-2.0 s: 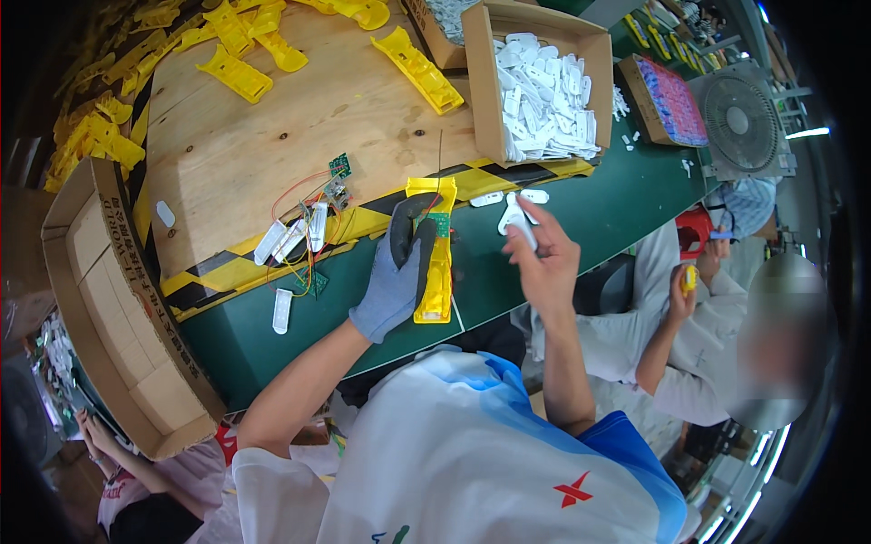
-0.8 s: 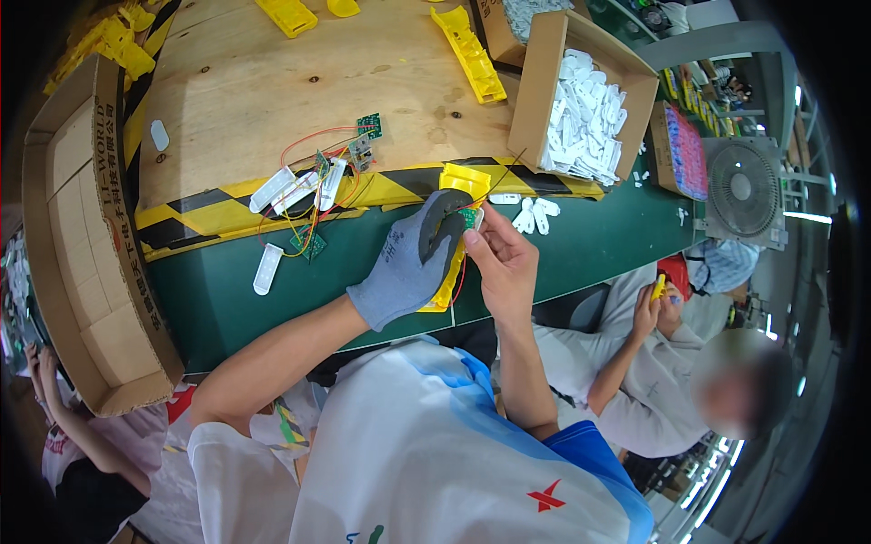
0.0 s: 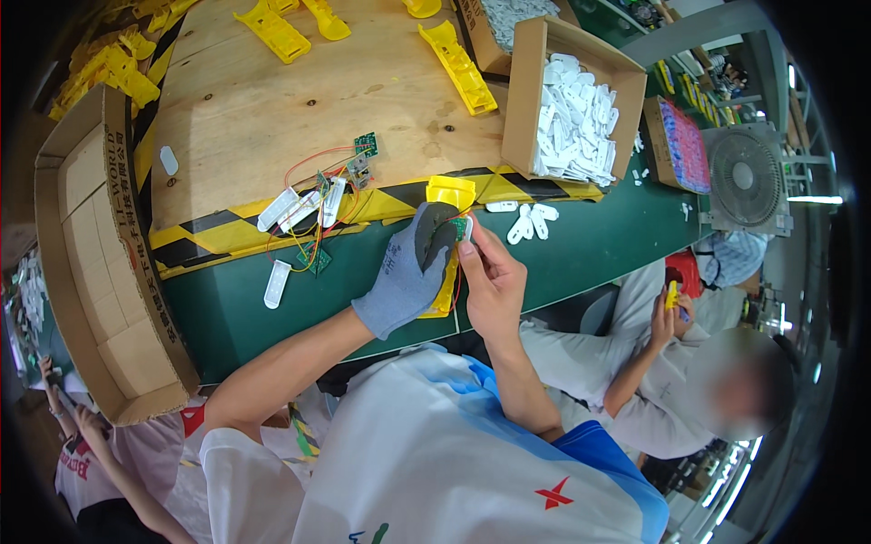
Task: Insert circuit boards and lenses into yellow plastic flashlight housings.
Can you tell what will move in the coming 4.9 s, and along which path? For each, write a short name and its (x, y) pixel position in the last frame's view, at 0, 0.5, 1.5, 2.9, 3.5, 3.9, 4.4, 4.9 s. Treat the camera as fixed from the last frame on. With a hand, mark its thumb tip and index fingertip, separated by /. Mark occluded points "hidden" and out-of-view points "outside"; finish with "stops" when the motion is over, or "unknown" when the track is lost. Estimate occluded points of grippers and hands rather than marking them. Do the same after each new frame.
yellow flashlight housing: (444, 252) (439, 248) (619, 229) (624, 243) stops
green circuit board with wires: (459, 227) (453, 233) (623, 226) stops
yellow flashlight housing: (459, 68) (459, 68) (459, 68) (457, 65) (449, 72) (373, 146) (424, 176) (434, 173)
green circuit board with wires: (365, 144) (365, 144) (370, 148) (546, 267) (586, 265) (574, 277) (565, 286) hidden
left hand: (452, 242)/(449, 217) (447, 241)/(450, 219) (357, 169)/(348, 148) (471, 88)/(436, 39) (505, 153)/(476, 88) (420, 172)/(399, 123) (463, 185)/(466, 139) (466, 188)/(457, 150)
right hand: (464, 247)/(468, 215) (459, 267)/(470, 220) (611, 231)/(629, 221) (550, 257)/(545, 230) (544, 203)/(543, 185) (524, 194)/(522, 192) (518, 202)/(523, 191) (539, 235)/(528, 168)

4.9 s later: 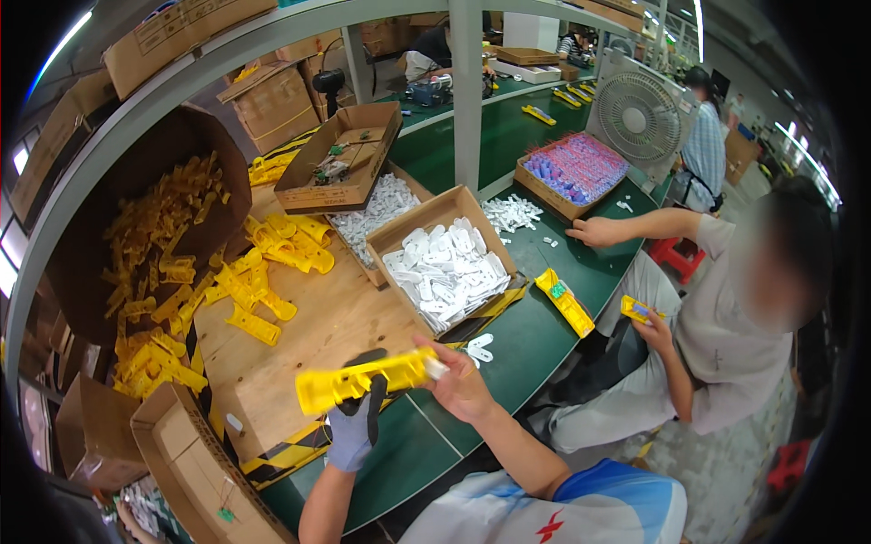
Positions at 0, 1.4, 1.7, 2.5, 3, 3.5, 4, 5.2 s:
yellow flashlight housing: (367, 379) (266, 359) (307, 362) (300, 375) (312, 376) (301, 364) (309, 374) (319, 352)
green circuit board with wires: hidden (429, 378) (412, 373) (320, 358) (334, 373) hidden hidden (322, 323)
left hand: (380, 381)/(367, 362) (269, 354)/(262, 337) (324, 365)/(286, 336) (306, 365)/(298, 335) (311, 372)/(312, 347) (306, 374)/(315, 356) (288, 362)/(307, 348) (308, 342)/(318, 324)
right hand: (438, 378)/(417, 341) (430, 387)/(423, 363) (396, 354)/(420, 377) (327, 344)/(321, 332) (354, 374)/(343, 366) (337, 368)/(337, 363) (323, 361)/(321, 356) (328, 318)/(329, 314)

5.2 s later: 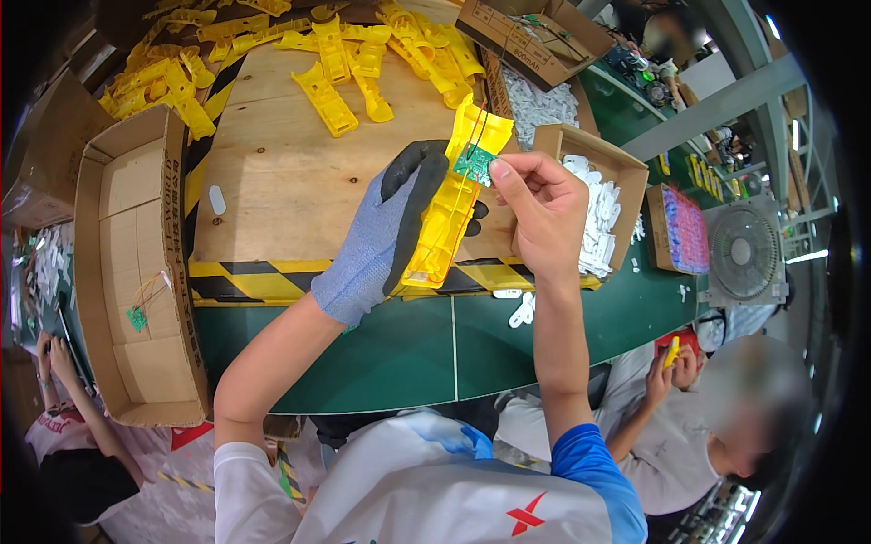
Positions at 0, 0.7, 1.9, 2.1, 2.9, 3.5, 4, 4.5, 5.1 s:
yellow flashlight housing: (453, 197) (450, 207) (475, 241) (475, 245) (491, 229) (479, 242) (476, 258) (534, 344) (613, 336)
green circuit board with wires: (475, 165) (464, 174) (494, 221) (493, 224) (503, 233) (500, 234) (502, 250) (532, 334) (621, 327)
white oval plastic piece: hidden hidden (514, 268) (516, 260) (515, 238) (510, 239) (514, 258) hidden hidden
left hand: (450, 174)/(463, 161) (454, 169)/(457, 172) (491, 221)/(496, 201) (487, 226)/(491, 205) (491, 242)/(496, 213) (493, 244)/(495, 217) (490, 261)/(503, 240) (495, 360)/(500, 318) (375, 137)/(364, 105)
right hand: (496, 167)/(492, 162) (486, 172)/(486, 178) (517, 280)/(513, 259) (515, 262)/(512, 254) (491, 258)/(521, 211) (495, 262)/(514, 219) (508, 279)/(526, 242) (529, 356)/(554, 305) (598, 328)/(618, 319)

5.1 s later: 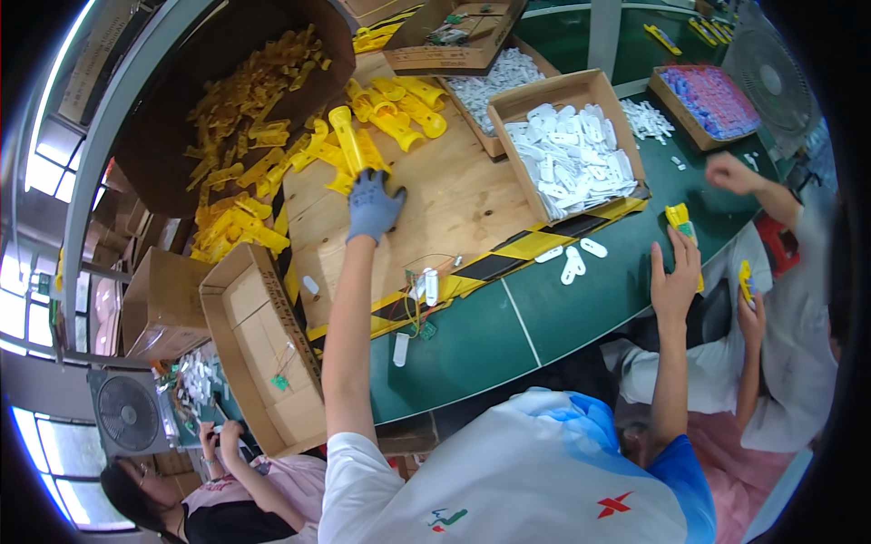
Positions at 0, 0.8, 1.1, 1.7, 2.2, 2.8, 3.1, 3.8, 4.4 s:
yellow flashlight housing: hidden hidden hidden hidden hidden (407, 173) (407, 173) (407, 173) (468, 247)
yellow flashlight housing: (351, 188) (452, 218) stops
yellow flashlight housing: (348, 141) (367, 255) (386, 250) (386, 250) (386, 250) (386, 250) (386, 250) (386, 250) hidden
bunch of yellow flashlight housings: (401, 109) (405, 118) (408, 126) (415, 158) (391, 177) (419, 162) stops
left hand: (396, 188)/(376, 170) (369, 88)/(358, 79) (392, 87)/(386, 82) (432, 89)/(420, 73) (388, 110)/(387, 100) (331, 134)/(327, 138) (293, 114)/(267, 110) (352, 142)/(341, 130) (455, 232)/(455, 201)
right hand: (660, 244)/(675, 225) (590, 276)/(590, 271) (586, 277)/(586, 270) (582, 276)/(581, 269) (585, 268)/(584, 263) (588, 268)/(587, 263) (589, 274)/(588, 269) (586, 273)/(586, 268) (526, 266)/(532, 246)

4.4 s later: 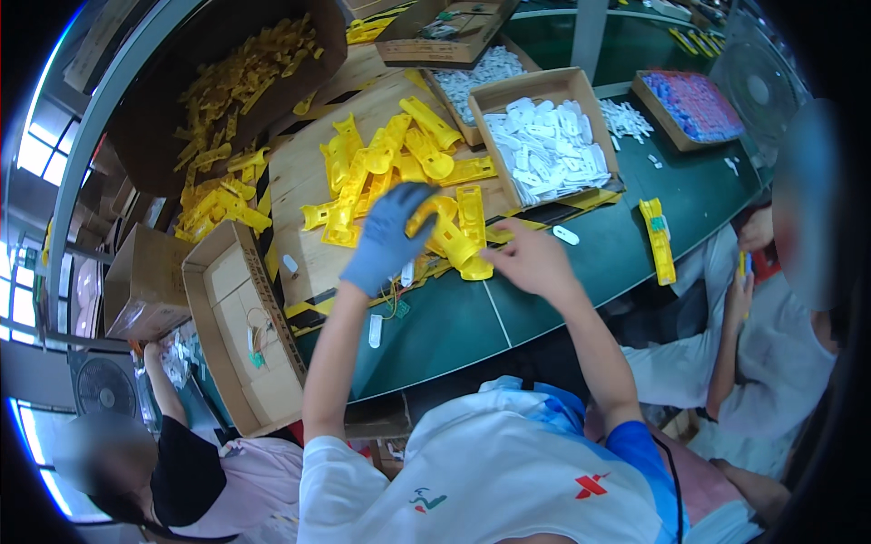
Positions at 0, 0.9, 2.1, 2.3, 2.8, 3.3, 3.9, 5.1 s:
yellow flashlight housing: (442, 231) (384, 195) (322, 186) (323, 185) (326, 179) (386, 184) (370, 182) (353, 183)
green circuit board with wires: hidden hidden (434, 284) (436, 279) (447, 239) (479, 222) (442, 223) (420, 219)
left hand: (431, 217)/(432, 188) (367, 189)/(397, 183) (317, 179)/(324, 164) (318, 180)/(327, 165) (320, 178)/(336, 159) (384, 189)/(420, 180) (371, 187)/(399, 175) (346, 183)/(381, 172)
right hand: (498, 253)/(505, 235) (575, 248)/(577, 235) (417, 272)/(423, 269) (421, 247)/(424, 256) (439, 194)/(438, 203) (475, 168)/(481, 192) (426, 213)/(426, 213) (415, 229)/(400, 229)

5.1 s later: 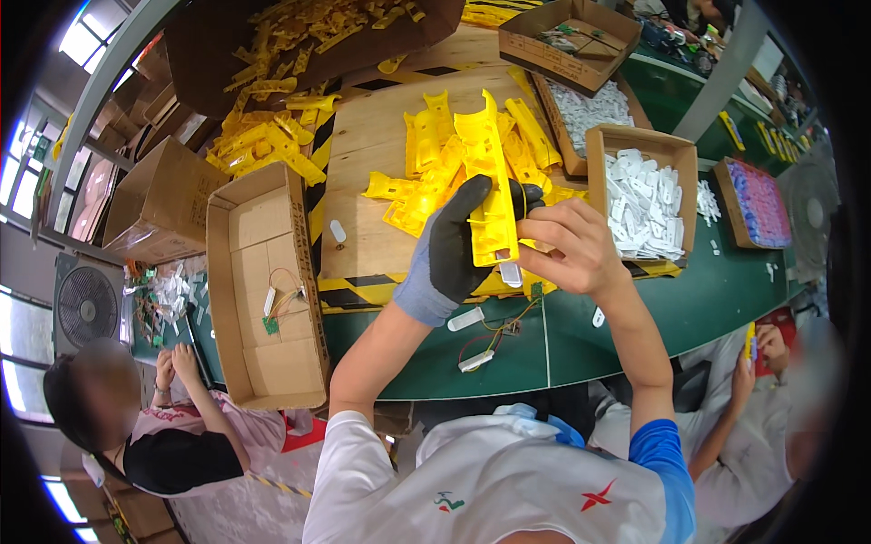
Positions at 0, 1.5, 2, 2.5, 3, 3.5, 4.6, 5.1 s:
yellow flashlight housing: (487, 184) (398, 125) (404, 137) (452, 177) (385, 141) (404, 139) (500, 208) (496, 205)
green circuit board with wires: (538, 248) hidden (479, 251) (503, 220) (553, 215) (541, 201) (521, 191) (506, 181)
left hand: (472, 178)/(511, 180) (437, 146)/(424, 129) (452, 159)/(434, 145) (497, 195)/(486, 161) (414, 157)/(389, 137) (425, 168)/(411, 130) (506, 204)/(506, 189) (474, 176)/(501, 186)
right hand: (525, 254)/(516, 252) (473, 269)/(490, 255) (503, 206)/(499, 217) (517, 205)/(517, 194) (530, 229)/(519, 194) (534, 218)/(530, 198) (538, 198)/(530, 187) (524, 186)/(518, 176)

